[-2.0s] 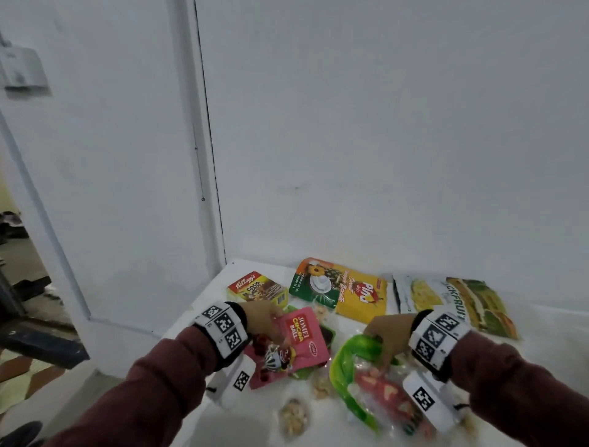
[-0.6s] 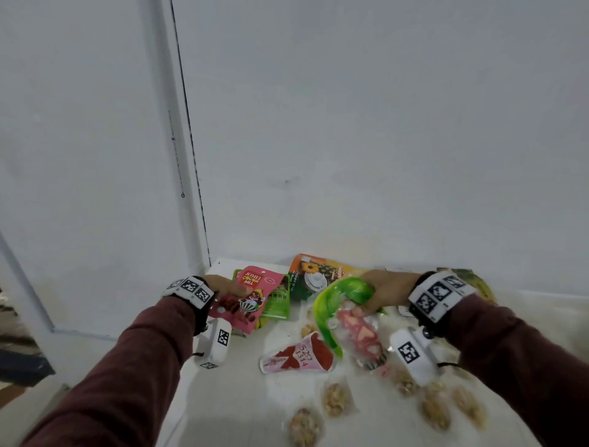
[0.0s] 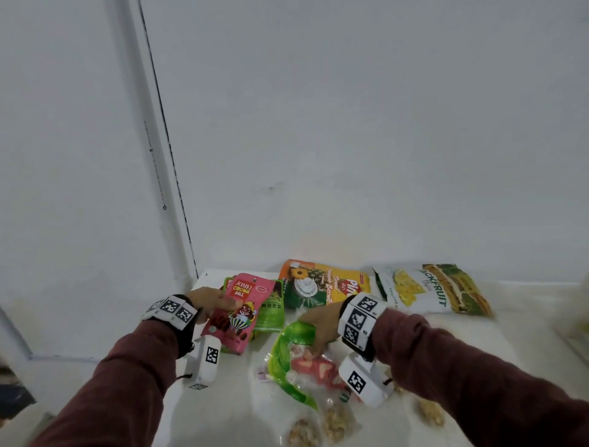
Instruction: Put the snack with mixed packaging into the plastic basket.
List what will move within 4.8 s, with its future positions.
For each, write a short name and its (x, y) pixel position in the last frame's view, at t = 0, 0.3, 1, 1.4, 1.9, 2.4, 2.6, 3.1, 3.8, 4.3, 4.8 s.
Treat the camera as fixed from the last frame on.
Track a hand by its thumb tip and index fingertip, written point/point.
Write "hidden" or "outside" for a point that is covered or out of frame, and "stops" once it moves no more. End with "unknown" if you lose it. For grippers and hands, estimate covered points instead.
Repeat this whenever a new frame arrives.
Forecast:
pink Jomei cocoa ball pouch: (238, 312) (240, 303) outside outside outside outside outside outside outside outside outside
green-topped pouch with pink hearts: (304, 366) (311, 367) outside outside outside outside outside outside outside outside outside
green snack packet: (269, 309) (278, 300) outside hidden hidden outside outside outside stops
red and pink cone-shaped packet: (265, 372) (270, 369) outside hidden hidden hidden hidden hidden hidden hidden hidden
left hand: (241, 308)/(235, 312) (240, 303)/(234, 303) outside outside outside outside outside outside outside outside outside
right hand: (310, 356)/(295, 340) (318, 354)/(300, 335) outside outside outside outside outside outside outside outside outside

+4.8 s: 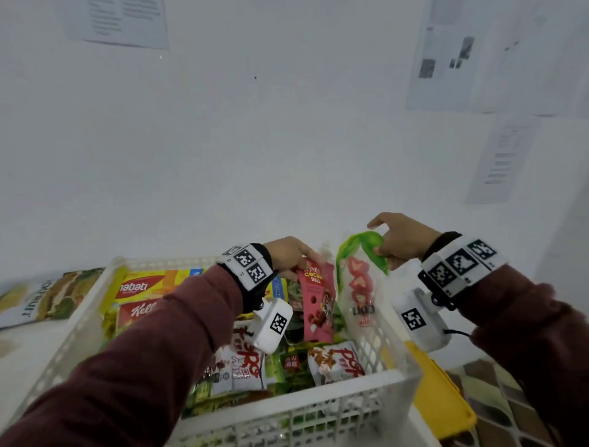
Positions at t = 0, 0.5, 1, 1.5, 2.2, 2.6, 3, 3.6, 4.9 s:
pink Jomei cocoa ball pouch: (318, 300) (335, 345) (327, 348) (327, 348) (327, 348) (327, 348) (327, 348) (327, 348) hidden
green-topped pouch with pink hearts: (360, 278) (362, 276) (342, 275) (332, 307) (339, 301) (344, 296) (341, 287) (331, 307) (329, 340)
green snack packet: (139, 331) (139, 331) (139, 331) (139, 331) (139, 331) (139, 331) (139, 331) (139, 331) (150, 342)
white and red Pops packet: (239, 365) (239, 365) (239, 365) (251, 349) (285, 369) (297, 367) (291, 364) (302, 365) (292, 363)
left hand: (304, 264)/(321, 270) (319, 338)/(332, 324) (294, 291)/(303, 285) (254, 333)/(262, 307) (305, 346)/(295, 339) (314, 349)/(306, 334) (306, 344)/(293, 333) (293, 363)/(301, 346) (162, 293)/(175, 287)
right hand: (377, 248)/(368, 226) (375, 245)/(366, 228) (358, 250)/(347, 230) (340, 272)/(322, 254) (352, 270)/(334, 254) (354, 262)/(334, 249) (359, 259)/(334, 241) (352, 280)/(326, 261) (197, 327)/(196, 311)

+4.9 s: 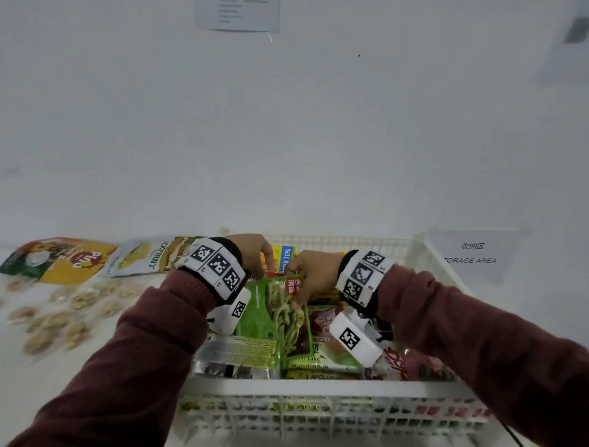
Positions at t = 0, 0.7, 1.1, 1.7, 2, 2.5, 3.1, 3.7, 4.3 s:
green snack packet: (274, 313) (391, 252) (398, 284) (387, 292) (385, 279) (388, 281) (398, 283) hidden hidden
Kellogg's Coco Pops box: hidden (264, 306) (264, 305) (266, 300) (266, 302) (264, 299) (331, 247) (409, 281) (406, 277)
left hand: (261, 271)/(270, 268) (272, 285)/(276, 267) (273, 282)/(276, 259) (277, 277)/(279, 257) (278, 278)/(282, 258) (278, 275)/(281, 255) (348, 210)/(347, 201) (422, 258)/(415, 242) (353, 253)/(346, 240)
right hand: (293, 307)/(294, 292) (414, 224)/(399, 229) (425, 291)/(411, 276) (401, 303)/(387, 273) (396, 303)/(405, 278) (402, 317)/(405, 291) (460, 276)/(467, 258) (458, 308)/(456, 286) (434, 282)/(420, 263)

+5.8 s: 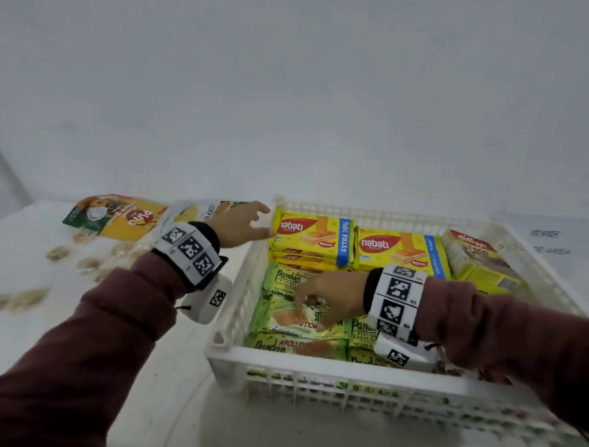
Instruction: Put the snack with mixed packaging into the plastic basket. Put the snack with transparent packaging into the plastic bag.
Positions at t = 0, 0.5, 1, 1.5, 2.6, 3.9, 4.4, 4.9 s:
red and pink cone-shaped packet: hidden hidden hidden hidden (418, 310) (449, 324) (453, 318) (414, 313)
green Pandan cake packet: (299, 311) (297, 319) (295, 261) (306, 314) hidden hidden hidden (284, 316)
left hand: (276, 233)/(268, 212) (271, 238)/(276, 208) (274, 239)/(276, 210) (294, 214)/(289, 198) (409, 314)/(408, 300) (440, 331)/(425, 308) (449, 297)/(440, 279) (258, 194)/(265, 174)
right hand: (315, 329)/(295, 305) (285, 318)/(260, 299) (296, 248)/(306, 243) (316, 293)/(344, 294) (525, 283)/(513, 248) (549, 307)/(525, 261) (576, 304)/(508, 260) (277, 242)/(278, 211)

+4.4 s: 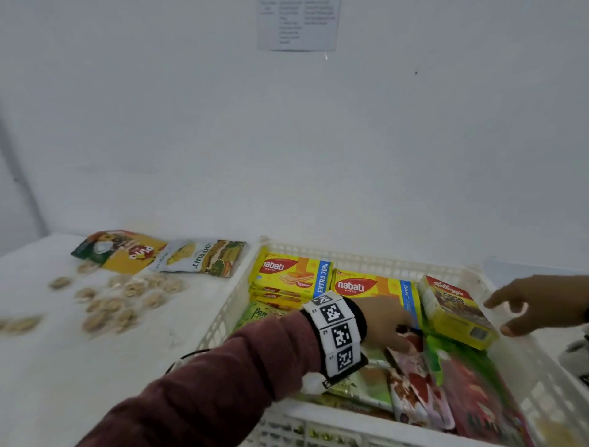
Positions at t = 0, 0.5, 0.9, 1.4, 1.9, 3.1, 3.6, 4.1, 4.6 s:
red and pink cone-shaped packet: (411, 361) (404, 346) stops
bunch of clear-wrapped cookies: (126, 300) (126, 300) (126, 300) (126, 300) (126, 300) (152, 327) (163, 329) (152, 319) (154, 317)
clear-wrapped cookie: outside outside outside outside (17, 328) hidden hidden hidden hidden
left hand: (411, 340)/(407, 322) (227, 234)/(240, 217) (57, 277)/(72, 242) outside/(1, 308) (17, 339)/(35, 305) (85, 338)/(139, 286) (99, 341)/(153, 297) (98, 326)/(149, 276) (80, 332)/(157, 282)
right hand: (509, 348)/(473, 306) (239, 276)/(250, 250) (62, 273)/(84, 252) (35, 301)/(54, 270) (46, 292)/(55, 274) (142, 278)/(165, 259) (152, 298)/(176, 283) (88, 340)/(171, 292) (126, 333)/(167, 288)

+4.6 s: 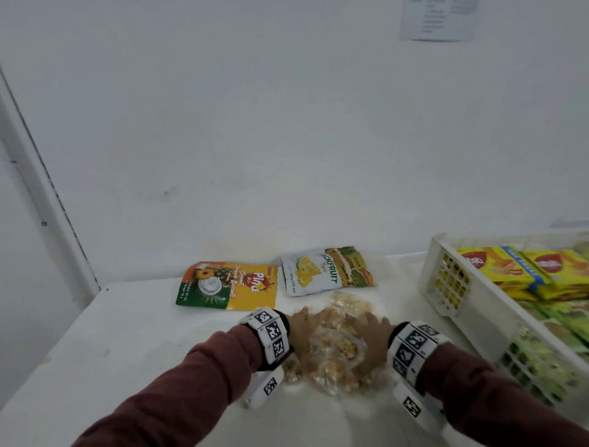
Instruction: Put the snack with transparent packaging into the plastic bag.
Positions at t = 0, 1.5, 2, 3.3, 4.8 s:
jackfruit chips pouch: (327, 270) (314, 257) (257, 318) (199, 308) (180, 320)
clear plastic bag: hidden hidden hidden (294, 307) (247, 357)
bunch of clear-wrapped cookies: (336, 348) (330, 363) stops
left hand: (332, 390)/(325, 309) (297, 288)/(274, 259) (236, 368)/(223, 312) (185, 323)/(213, 292) (181, 336)/(198, 299)
right hand: (352, 374)/(346, 313) (360, 258)/(366, 255) (309, 349)/(301, 313) (306, 291)/(295, 286) (262, 303)/(256, 307)

